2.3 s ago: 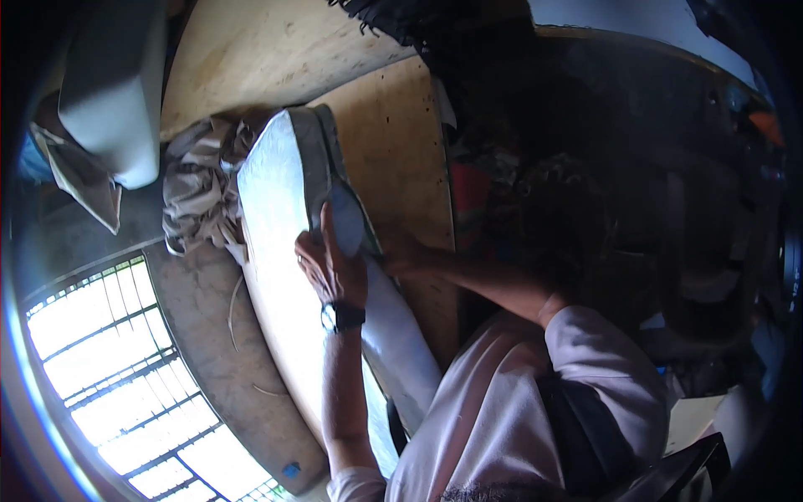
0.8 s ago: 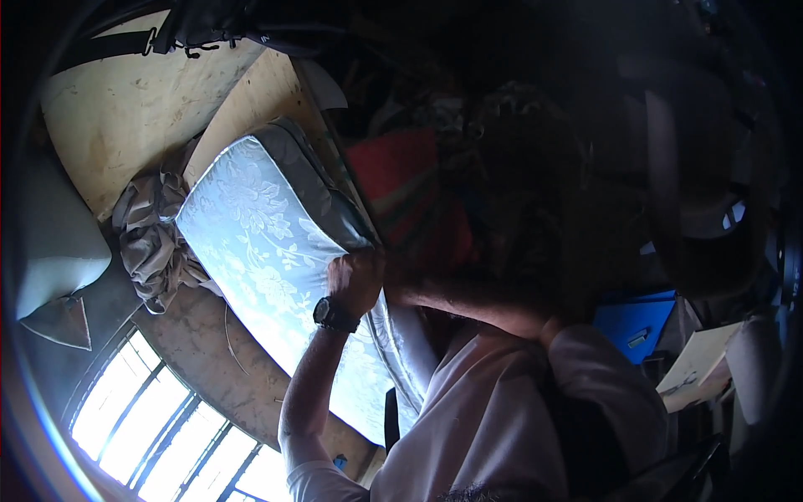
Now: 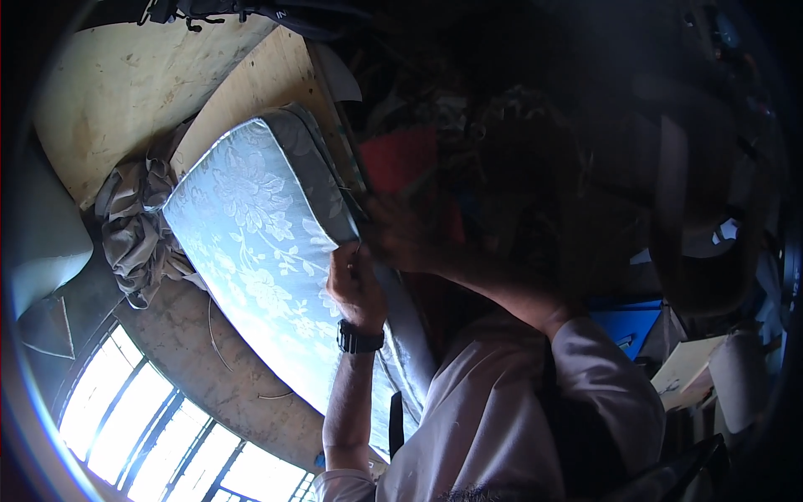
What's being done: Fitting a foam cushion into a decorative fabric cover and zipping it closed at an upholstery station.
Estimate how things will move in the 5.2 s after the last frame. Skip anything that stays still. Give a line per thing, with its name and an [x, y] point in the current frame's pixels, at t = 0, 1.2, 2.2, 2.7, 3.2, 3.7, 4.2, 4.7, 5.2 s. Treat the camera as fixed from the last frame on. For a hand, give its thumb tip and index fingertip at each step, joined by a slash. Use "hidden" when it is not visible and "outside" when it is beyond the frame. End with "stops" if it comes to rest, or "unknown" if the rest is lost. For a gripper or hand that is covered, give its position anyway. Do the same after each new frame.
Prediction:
foam cushion in green floral zippered cover: [291, 264] [286, 281] [414, 418] [420, 446] [345, 325] [325, 444] [269, 423] outside outside
left hand: [359, 248]/[357, 245] [401, 336]/[372, 324] [503, 332]/[486, 307] [508, 336]/[493, 301] [449, 350]/[426, 322] [358, 461]/[325, 474] [368, 455]/[339, 458] outside outside
right hand: [362, 243]/[356, 228] [408, 302]/[406, 295] outside [653, 476]/[649, 472] [441, 326]/[434, 322] [360, 429]/[358, 418] [298, 374]/[306, 360] outside/[414, 486] outside

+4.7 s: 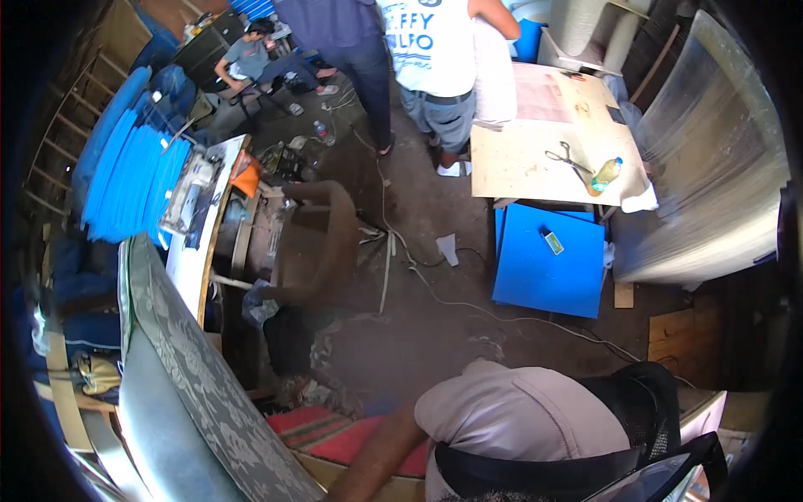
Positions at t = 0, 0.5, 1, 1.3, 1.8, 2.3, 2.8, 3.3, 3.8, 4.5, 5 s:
foam cushion in green floral zippered cover: [201, 420] [260, 246] [361, 196] [401, 214] [363, 192] [328, 192] [313, 190] [334, 163] [359, 157] [384, 173] [366, 198]
left hand: outside/[218, 487] [196, 484]/[202, 463] [170, 501]/[219, 492] [147, 416]/[234, 422] [278, 357]/[252, 265] [276, 270]/[268, 232] [269, 251]/[269, 221] [308, 213]/[294, 187] [362, 149]/[341, 135] [388, 139]/[360, 131] [380, 246]/[357, 236]
right hand: outside [370, 499]/[376, 456] [533, 441]/[449, 472] [474, 420]/[433, 419] [381, 314]/[377, 322] [334, 247]/[339, 264] [316, 236]/[330, 255] [350, 188]/[353, 197] [387, 175]/[391, 181] [407, 139]/[407, 140] [389, 227]/[399, 233]

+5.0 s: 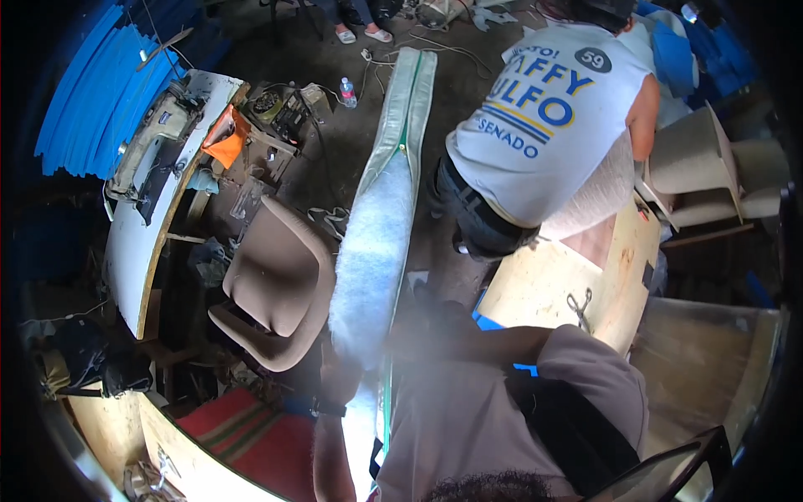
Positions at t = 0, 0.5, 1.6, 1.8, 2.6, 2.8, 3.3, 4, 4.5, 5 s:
foam cushion in green floral zippered cover: [369, 289] [371, 287] [392, 234] [384, 233] [375, 239] [370, 234] [378, 229] [374, 229] [370, 212] [370, 210]
left hand: [364, 368]/[342, 339] [368, 336]/[343, 308] [393, 244]/[394, 232] [389, 233]/[393, 220] [357, 224]/[354, 229] [364, 227]/[358, 228] [370, 216]/[358, 209] [381, 216]/[358, 190] [379, 212]/[360, 190] [379, 214]/[368, 195]
right hand: [382, 351]/[389, 353] [385, 313]/[391, 312] [386, 241]/[394, 252] [386, 239]/[387, 243] [362, 233]/[371, 239] [360, 238]/[368, 246] [370, 260]/[372, 251] [362, 253]/[364, 245] [374, 183]/[378, 178] [380, 182]/[379, 177]

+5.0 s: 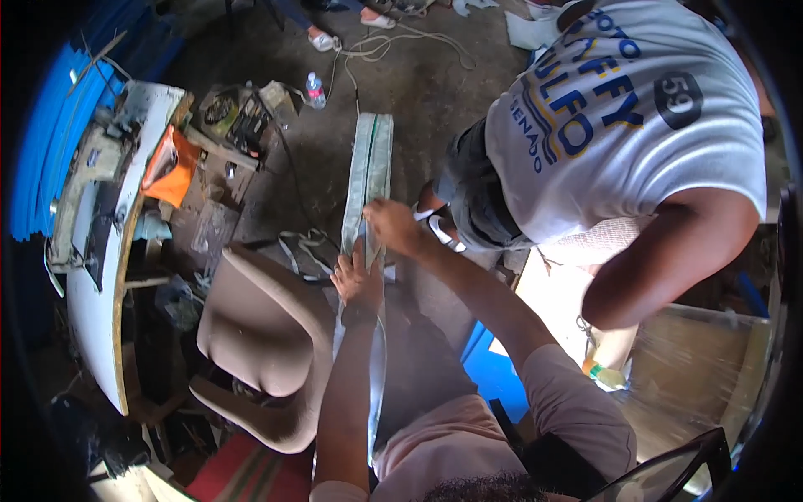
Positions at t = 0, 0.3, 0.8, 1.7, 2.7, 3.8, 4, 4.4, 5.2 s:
foam cushion in green floral zippered cover: [363, 257] [360, 271] [366, 296] [365, 346] [372, 347] [385, 322] [385, 322] [379, 327] [389, 325]
left hand: [374, 262]/[359, 239] [373, 262]/[361, 240] [387, 293]/[369, 272] [358, 370]/[351, 353] [352, 380]/[350, 380] [360, 335]/[358, 326] [361, 334]/[358, 336] [381, 351]/[367, 337] [396, 345]/[383, 331]
right hand: [372, 220]/[370, 213] [368, 221]/[366, 217] [384, 250]/[383, 247] [386, 356]/[382, 339] [379, 366]/[364, 358] [390, 359]/[381, 319] [381, 350]/[375, 316] [378, 346]/[367, 319] [405, 350]/[412, 348]

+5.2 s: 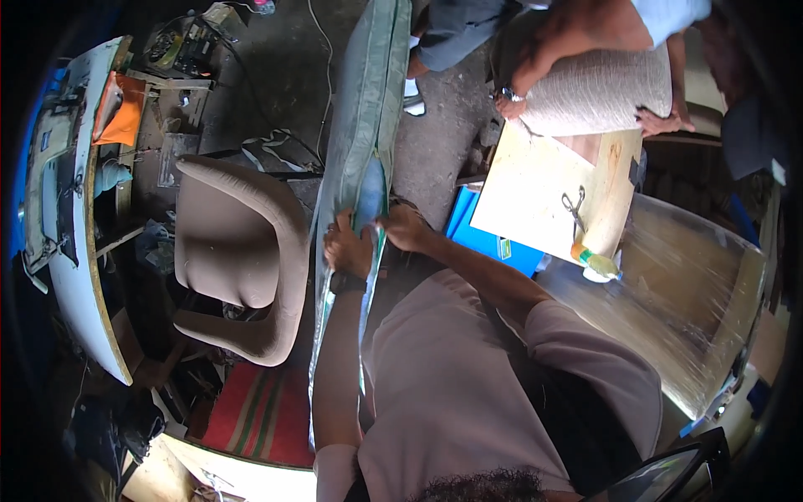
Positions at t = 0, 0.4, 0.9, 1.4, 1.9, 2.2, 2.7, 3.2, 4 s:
foam cushion in green floral zippered cover: [354, 207] [359, 210] [366, 211] [356, 219] [355, 215] [352, 213] [355, 213] [357, 213] [337, 251]
left hand: [365, 228]/[348, 214] [375, 239]/[368, 232] [385, 242]/[363, 230] [383, 240]/[375, 196] [385, 235]/[379, 197] [381, 242]/[372, 206] [399, 234]/[375, 198] [391, 250]/[372, 218] [332, 277]/[321, 262]
right hand: [376, 231]/[383, 229] [373, 239]/[387, 242] [395, 182]/[396, 168] [392, 164]/[391, 153] [394, 167]/[392, 168] [381, 196]/[381, 198] [384, 177]/[384, 179] [378, 204]/[378, 203] [357, 228]/[357, 224]

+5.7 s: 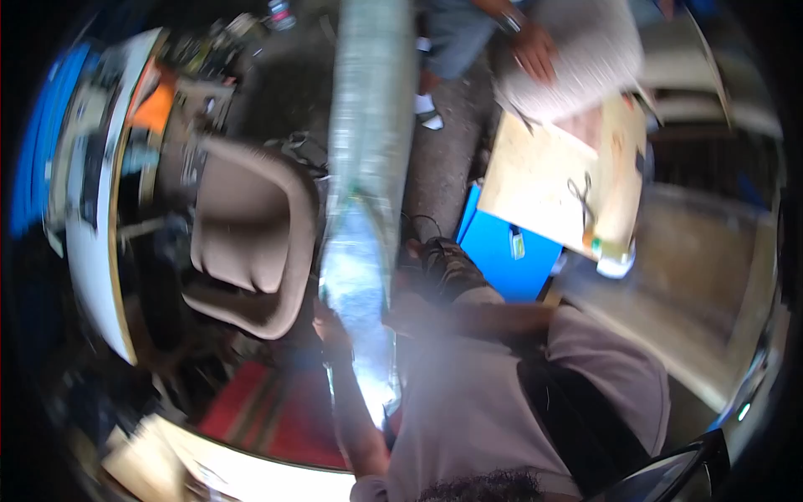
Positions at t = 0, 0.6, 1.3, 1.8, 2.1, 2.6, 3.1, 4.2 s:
foam cushion in green floral zippered cover: [360, 220] [358, 200] [379, 213] [380, 212] [368, 214] [355, 223] [369, 210] [354, 231]
left hand: [324, 303]/[318, 291] [352, 273]/[333, 251] [397, 245]/[381, 218] [406, 261]/[399, 233] [379, 248]/[373, 229] [347, 250]/[332, 231] [346, 231]/[345, 239] [377, 249]/[353, 218]
right hand: [386, 314]/[397, 311] [375, 290]/[377, 288] [398, 247]/[404, 250] [395, 249]/[402, 249] [380, 238]/[398, 238] [375, 239]/[365, 214] [370, 246]/[361, 212] [359, 169]/[358, 155]

